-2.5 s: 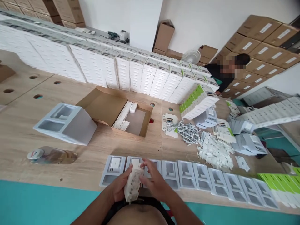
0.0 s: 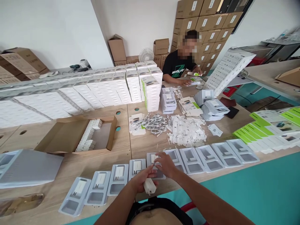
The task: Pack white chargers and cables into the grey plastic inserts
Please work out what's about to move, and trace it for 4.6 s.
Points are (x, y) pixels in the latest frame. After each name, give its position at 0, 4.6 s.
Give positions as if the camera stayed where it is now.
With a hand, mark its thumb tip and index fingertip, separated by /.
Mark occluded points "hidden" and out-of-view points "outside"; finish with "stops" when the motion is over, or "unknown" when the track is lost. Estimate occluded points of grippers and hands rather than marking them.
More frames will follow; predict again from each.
bunch of white chargers: (150, 186) (190, 173)
left hand: (152, 163)/(156, 171) (191, 161)/(194, 167)
right hand: (157, 167)/(154, 165) (204, 171)/(200, 161)

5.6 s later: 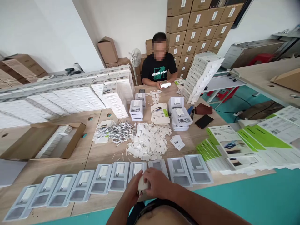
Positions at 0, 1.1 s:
bunch of white chargers: (142, 186) (157, 181)
white charger: (145, 180) (156, 166)
left hand: (142, 170)/(146, 178) (161, 178)/(162, 173)
right hand: (148, 190)/(147, 181) (161, 188)/(161, 180)

